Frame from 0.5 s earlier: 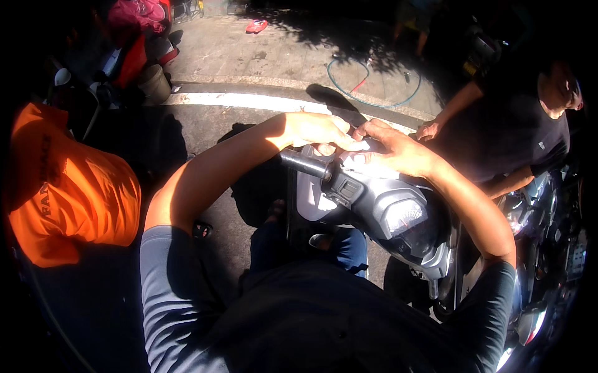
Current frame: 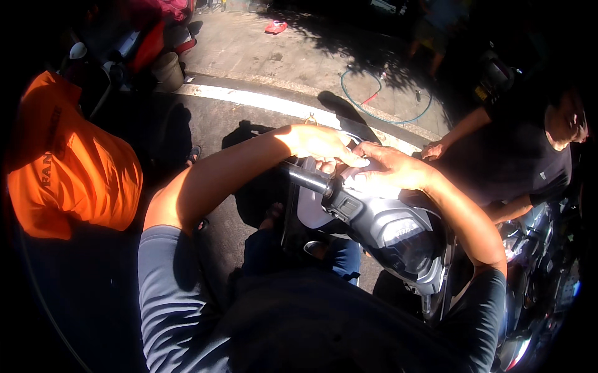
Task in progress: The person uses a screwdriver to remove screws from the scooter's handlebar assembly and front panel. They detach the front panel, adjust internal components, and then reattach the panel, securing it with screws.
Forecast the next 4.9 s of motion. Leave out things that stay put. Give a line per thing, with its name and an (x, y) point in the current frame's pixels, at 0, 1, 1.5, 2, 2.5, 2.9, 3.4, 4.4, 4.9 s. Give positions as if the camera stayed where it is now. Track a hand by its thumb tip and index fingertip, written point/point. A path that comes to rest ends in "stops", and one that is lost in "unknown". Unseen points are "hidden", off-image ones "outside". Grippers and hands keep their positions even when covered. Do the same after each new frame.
screwdriver-like tool with bent metal tip: hidden hidden hidden hidden hidden hidden hidden (330, 343) (334, 199)
left hand: (359, 161)/(354, 162) (363, 162)/(357, 161) (357, 191)/(369, 159) (362, 172)/(366, 154) (396, 183)/(409, 171) (401, 183)/(409, 173) (421, 189)/(421, 187) (290, 104)/(296, 110) (227, 98)/(228, 102)
right hand: (358, 182)/(351, 158) (363, 176)/(355, 157) (387, 162)/(370, 155) (399, 153)/(386, 153) (422, 176)/(411, 164) (420, 167)/(415, 170) (416, 326)/(419, 328) (332, 337)/(340, 342) (263, 199)/(262, 203)

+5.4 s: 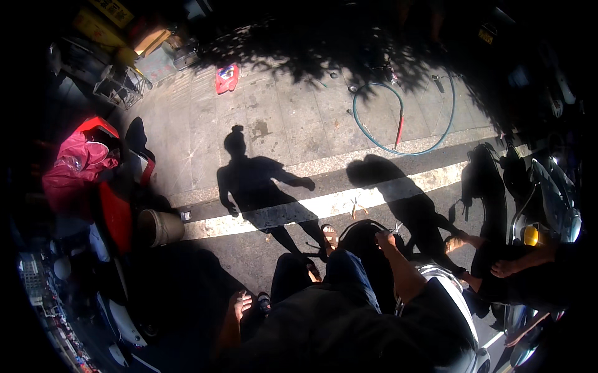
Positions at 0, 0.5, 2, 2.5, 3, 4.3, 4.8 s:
screwdriver-like tool with bent metal tip: (393, 229) hidden (385, 164) (399, 337) outside outside outside
left hand: (244, 291)/(245, 291) (230, 231)/(233, 236) (291, 96)/(290, 99) (381, 214)/(383, 212) (433, 355)/(436, 350) outside/(486, 370) outside/(485, 370)
right hand: (376, 235)/(377, 237) (332, 121)/(334, 125) (380, 159)/(381, 164) (394, 341)/(395, 342) outside outside outside/(483, 372)

